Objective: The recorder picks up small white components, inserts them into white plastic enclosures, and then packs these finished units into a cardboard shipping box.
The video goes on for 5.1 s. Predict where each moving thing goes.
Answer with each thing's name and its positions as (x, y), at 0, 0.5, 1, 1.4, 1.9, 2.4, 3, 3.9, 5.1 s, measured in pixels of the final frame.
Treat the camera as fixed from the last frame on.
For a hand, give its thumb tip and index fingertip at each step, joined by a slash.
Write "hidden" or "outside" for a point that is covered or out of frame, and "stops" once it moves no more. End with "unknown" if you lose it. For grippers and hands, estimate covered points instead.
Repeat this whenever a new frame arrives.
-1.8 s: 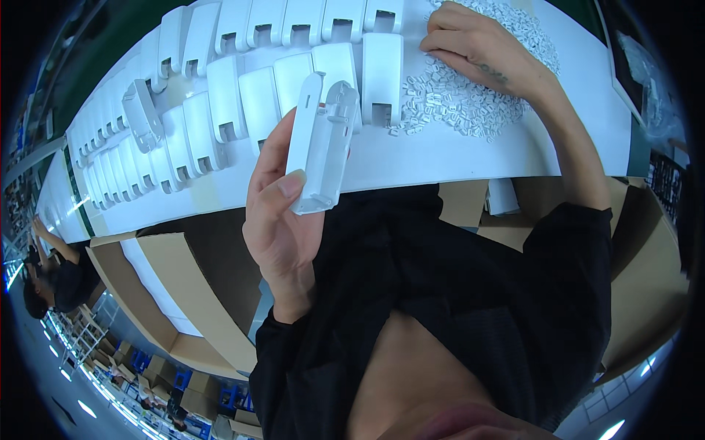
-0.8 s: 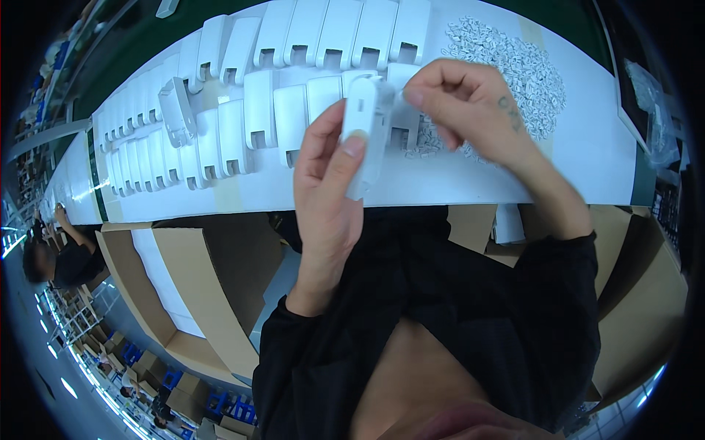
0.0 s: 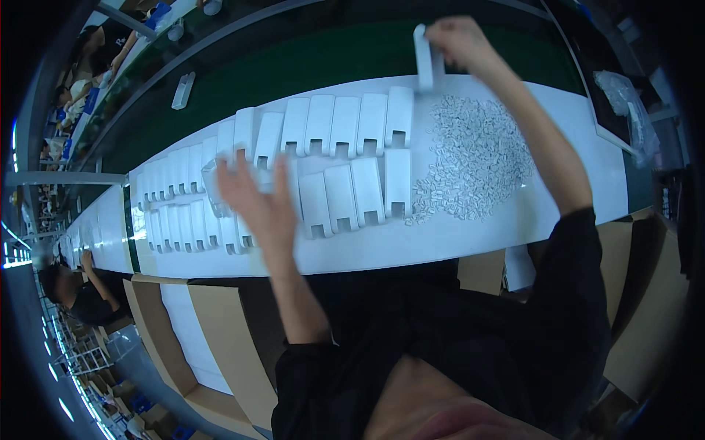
white plastic enclosure: (216, 187) (205, 184) (284, 210) (306, 202) (301, 205) (307, 208) (300, 210) (372, 170) (344, 206)
left hand: (288, 165)/(249, 151) (223, 194)/(197, 191) (284, 228)/(283, 183) (281, 214)/(297, 174) (283, 213)/(293, 187) (292, 215)/(303, 190) (287, 217)/(296, 189) (374, 169)/(377, 146) (327, 241)/(326, 191)
right hand: (425, 38)/(427, 46) (444, 38)/(443, 39) (465, 96)/(466, 91) (465, 95)/(469, 94) (469, 91)/(473, 91) (460, 86)/(464, 85) (467, 81)/(467, 79) (399, 202)/(397, 201) (426, 118)/(429, 116)

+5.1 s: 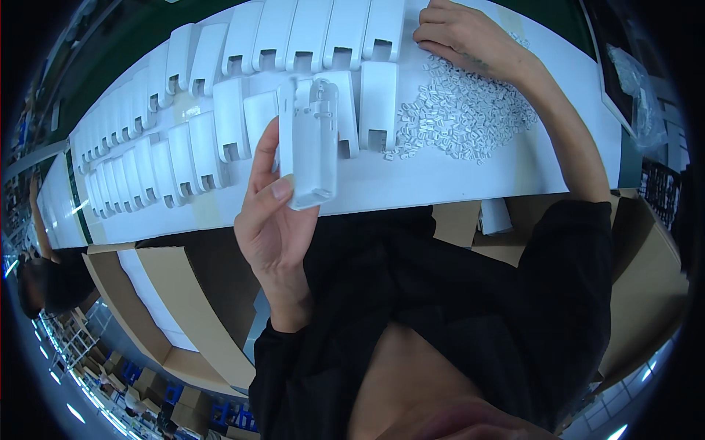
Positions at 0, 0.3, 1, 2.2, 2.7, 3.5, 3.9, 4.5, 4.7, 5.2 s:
white plastic enclosure: (308, 141) (339, 130) (468, 77) (436, 150) (428, 81) hidden hidden outside stops
white plastic enclosure: (384, 29) (384, 29) (384, 29) (384, 29) (384, 29) (410, 15) (265, 35) (363, 77) (367, 84) (367, 75)
left hand: (286, 190)/(286, 121) (345, 167)/(343, 104) (407, 216)/(369, 137) (418, 157)/(412, 114) (427, 90)/(423, 62) (414, 37)/(398, 7) (284, 52)/(247, 28) (352, 98)/(374, 83) (351, 103)/(371, 94) (354, 94)/(381, 84)
right hand: (423, 39)/(427, 38) (418, 83)/(421, 83) (410, 134)/(414, 118) (441, 124)/(432, 129) (449, 55)/(435, 67) outside (437, 38)/(439, 36) (391, 81)/(395, 77) (390, 85)/(396, 80) (400, 133)/(392, 136)

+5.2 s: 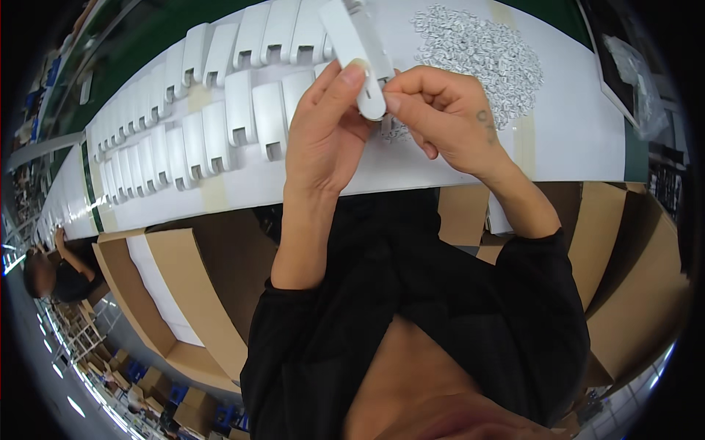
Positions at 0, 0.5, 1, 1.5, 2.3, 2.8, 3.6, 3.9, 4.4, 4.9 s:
white plastic enclosure: (358, 55) (381, 73) (383, 88) (368, 154) (352, 116) (399, 105) outside outside hidden hidden
white plastic enclosure: (380, 75) (380, 75) (380, 75) (380, 75) (380, 75) (380, 75) (383, 76) (384, 76) (367, 49) (288, 121)
left hand: (346, 70)/(371, 63) (382, 91)/(397, 74) (393, 121)/(393, 86) (339, 149)/(353, 115) (332, 116)/(336, 90) (401, 117)/(383, 83) (425, 66)/(403, 38) (392, 94)/(370, 53) (371, 62)/(332, 24) (266, 126)/(274, 100)
right hand: (389, 104)/(384, 109) (404, 116)/(397, 122) (409, 147)/(404, 144) (431, 130)/(426, 126) (444, 72)/(442, 70) (415, 82)/(407, 85) outside outside (441, 26)/(441, 26) (427, 60)/(435, 59)

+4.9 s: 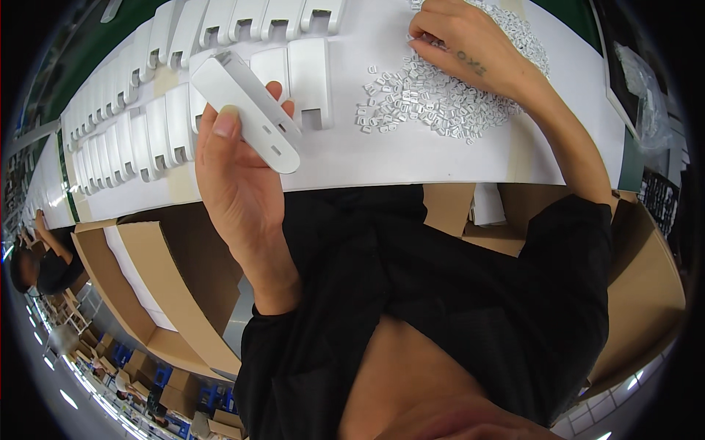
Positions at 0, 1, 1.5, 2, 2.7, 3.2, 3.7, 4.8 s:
white plastic enclosure: (247, 111) (294, 111) (327, 102) (341, 85) (360, 96) (347, 126) (357, 162) (341, 175)
left hand: (221, 117)/(235, 84) (273, 111)/(286, 76) (321, 97)/(336, 65) (346, 81)/(347, 37) (382, 103)/(368, 52) (360, 160)/(311, 88) (347, 181)/(351, 173) (318, 178)/(323, 158)
right hand: (420, 41)/(430, 41) (370, 77)/(373, 74) (375, 86)/(371, 83) (367, 131)/(363, 137) (383, 148)/(377, 143) (386, 183)/(385, 177) (387, 181)/(381, 177) (393, 183)/(394, 180)

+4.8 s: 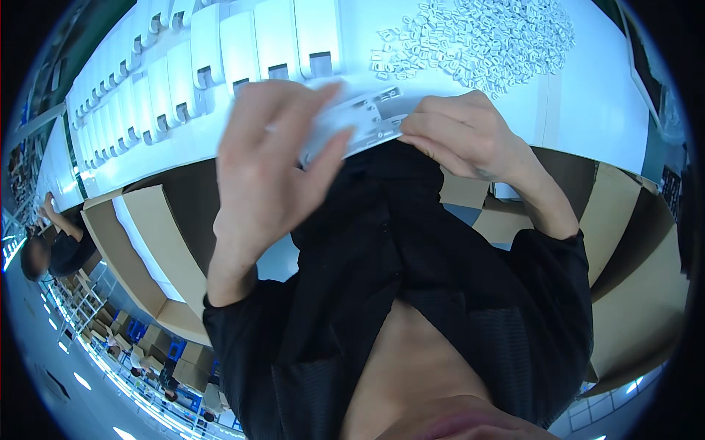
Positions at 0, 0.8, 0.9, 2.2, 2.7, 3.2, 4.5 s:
white plastic enclosure: (350, 123) (264, 116) (261, 111) (300, 42) (377, 7) (392, 8) (229, 32)
left hand: (323, 125)/(329, 104) (237, 133)/(258, 99) (230, 129)/(263, 90) (268, 55)/(304, 23) (349, 16)/outside (366, 18)/outside (192, 55)/(221, 13)
right hand: (410, 136)/(411, 132) (414, 22)/(410, 16) (405, 16)/(402, 9) outside outside outside outside

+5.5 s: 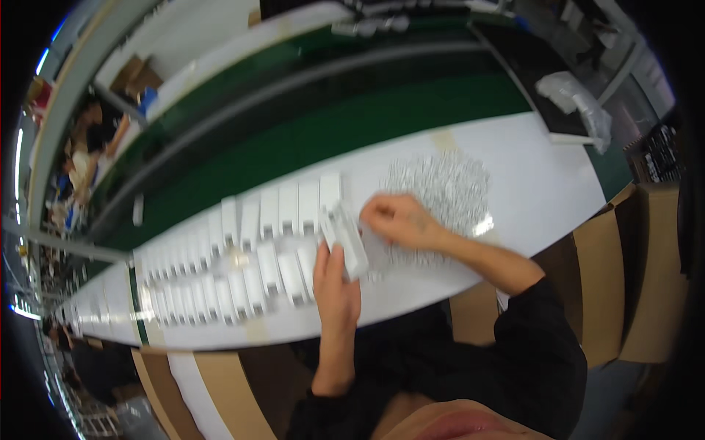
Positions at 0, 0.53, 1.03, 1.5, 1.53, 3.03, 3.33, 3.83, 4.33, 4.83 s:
white plastic enclosure: (345, 240) (362, 233) (329, 146) hidden hidden hidden hidden hidden hidden hidden
white plastic enclosure: (331, 190) (331, 190) (338, 191) (345, 191) (341, 194) (309, 255) (339, 252) (354, 254) (351, 299) (309, 302)
left hand: (339, 248)/(342, 227) (369, 243)/(358, 216) (350, 187)/(334, 172) (344, 202)/(329, 178) (346, 199)/(330, 174) (301, 266)/(300, 243) (329, 263)/(331, 236) (366, 274)/(352, 237) (327, 307)/(325, 281) (295, 320)/(296, 285)
right hand: (369, 219)/(366, 221) (367, 214)/(363, 218) (328, 122)/(330, 132) (333, 132)/(340, 133) (346, 143)/(351, 140) (360, 230)/(358, 228) (353, 267)/(353, 270) (378, 285)/(373, 285) (397, 266)/(387, 263) (382, 238)/(391, 237)

